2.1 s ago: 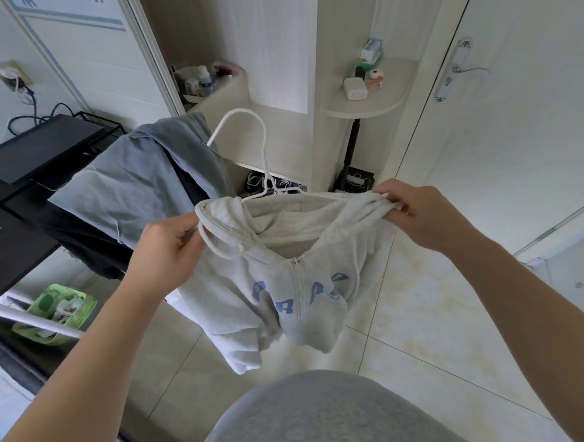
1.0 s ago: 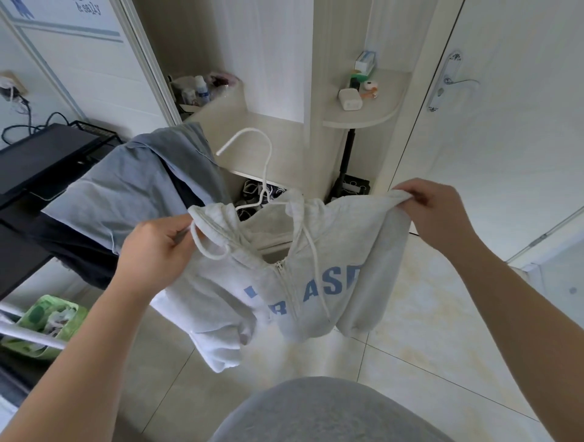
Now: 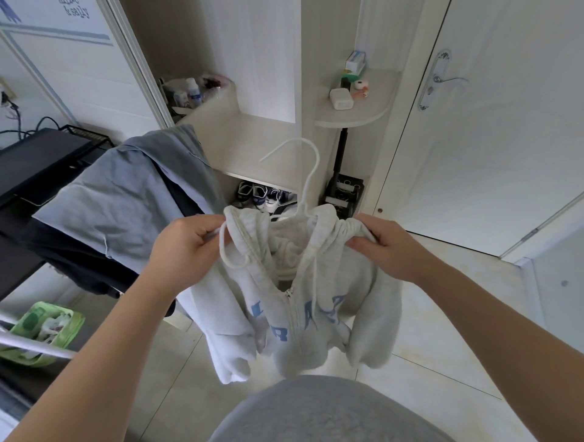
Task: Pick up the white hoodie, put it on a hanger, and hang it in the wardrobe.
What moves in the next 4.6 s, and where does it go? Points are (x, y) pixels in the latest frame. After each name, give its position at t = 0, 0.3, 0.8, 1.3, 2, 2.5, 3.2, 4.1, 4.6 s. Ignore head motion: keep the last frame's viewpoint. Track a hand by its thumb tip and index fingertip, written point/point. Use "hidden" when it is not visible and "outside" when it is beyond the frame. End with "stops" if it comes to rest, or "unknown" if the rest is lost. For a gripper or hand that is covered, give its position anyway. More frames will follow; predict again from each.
white zip hoodie with blue letters: (292, 296) (308, 295) (308, 274) (304, 231) (191, 69) outside outside outside outside
white wire hanger: (299, 210) (296, 208) (312, 184) (260, 119) outside outside outside outside outside
left hand: (233, 226)/(240, 240) (222, 229)/(220, 244) (228, 215)/(228, 197) (261, 215)/(266, 211) (173, 53)/(162, 44) outside outside outside outside
right hand: (343, 238)/(358, 244) (357, 233)/(361, 237) (381, 226)/(372, 232) (277, 173)/(269, 174) outside outside outside outside outside

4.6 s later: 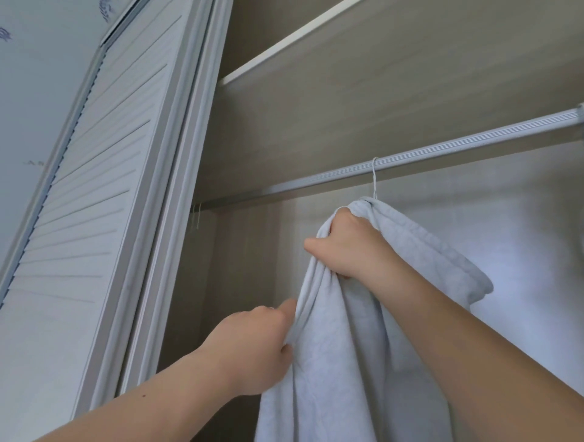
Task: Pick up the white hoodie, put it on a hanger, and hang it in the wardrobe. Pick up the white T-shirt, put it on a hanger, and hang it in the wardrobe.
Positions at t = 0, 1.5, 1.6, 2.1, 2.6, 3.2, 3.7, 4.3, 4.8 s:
white zip hoodie with blue letters: (356, 337) (188, 351) (187, 353) (206, 359) (206, 359) hidden hidden hidden hidden
white wire hanger: (375, 194) (214, 225) (214, 226) (215, 227) hidden hidden hidden hidden hidden
left hand: (289, 336)/(283, 331) (189, 312)/(190, 306) (190, 311)/(191, 304) (228, 329)/(232, 281) unknown
right hand: (309, 241)/(331, 238) (211, 251)/(214, 261) (214, 253)/(213, 260) (239, 253)/(247, 231) outside unknown

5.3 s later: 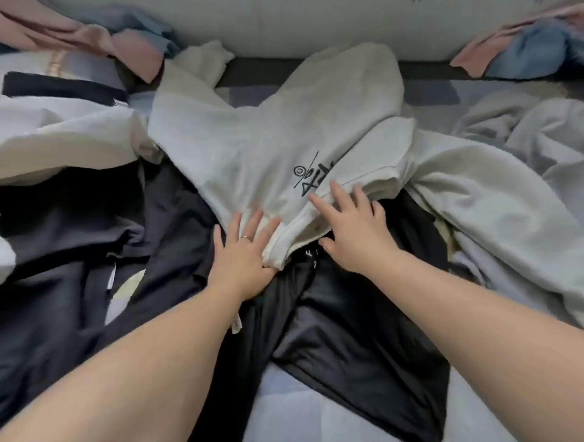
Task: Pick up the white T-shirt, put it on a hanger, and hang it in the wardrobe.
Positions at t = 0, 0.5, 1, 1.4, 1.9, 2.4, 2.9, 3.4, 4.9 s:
white long-sleeved shirt with black print: (292, 150) (274, 151) (286, 181) (402, 389) outside outside outside outside hidden
left hand: (278, 260)/(276, 215) (271, 261)/(272, 222) (273, 290)/(286, 253) outside unknown
right hand: (322, 234)/(312, 186) (317, 240)/(302, 203) (336, 277)/(320, 234) outside unknown

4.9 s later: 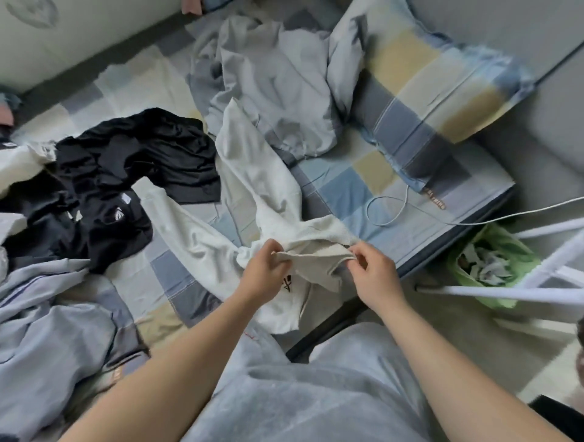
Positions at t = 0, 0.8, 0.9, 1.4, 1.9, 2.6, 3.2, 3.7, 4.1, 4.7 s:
white long-sleeved shirt with black print: (274, 246) outside outside outside outside outside outside outside outside outside
left hand: (288, 260)/(283, 259) outside unknown
right hand: (349, 260)/(352, 265) outside/(6, 237) outside unknown

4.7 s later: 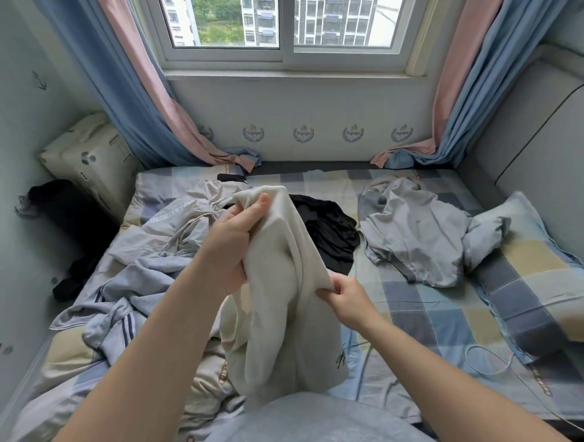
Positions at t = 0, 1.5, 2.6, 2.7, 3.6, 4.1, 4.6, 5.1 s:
white long-sleeved shirt with black print: (278, 305) (310, 313) (304, 294) (317, 303) (286, 297) (308, 308) (369, 350) (410, 412)
left hand: (269, 197)/(282, 201) (300, 266)/(299, 235) (265, 229)/(263, 224) (286, 247)/(276, 232) (270, 240)/(272, 239) (278, 273)/(270, 278) (365, 317)/(352, 305) (363, 342)/(382, 337)
right hand: (314, 293)/(315, 295) (343, 206)/(329, 213) (363, 264)/(367, 272) (358, 262)/(357, 274) (313, 295)/(315, 267) (346, 234)/(339, 243) (361, 263)/(369, 279) (487, 354)/(492, 363)

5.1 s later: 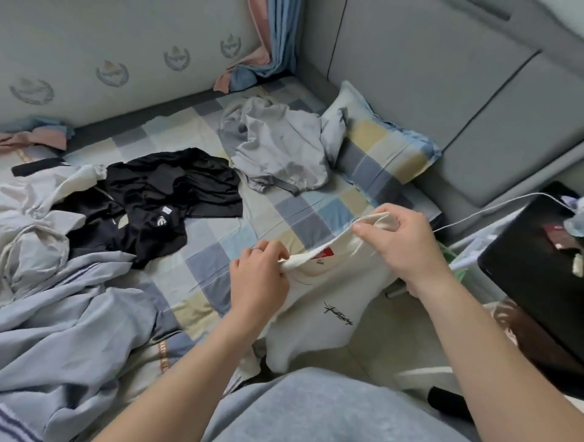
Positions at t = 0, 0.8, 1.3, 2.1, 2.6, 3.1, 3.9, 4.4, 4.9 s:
white long-sleeved shirt with black print: (324, 301) outside outside hidden hidden hidden hidden hidden hidden
left hand: (271, 270)/(284, 256) outside outside unknown
right hand: (357, 227)/(362, 232) outside unknown

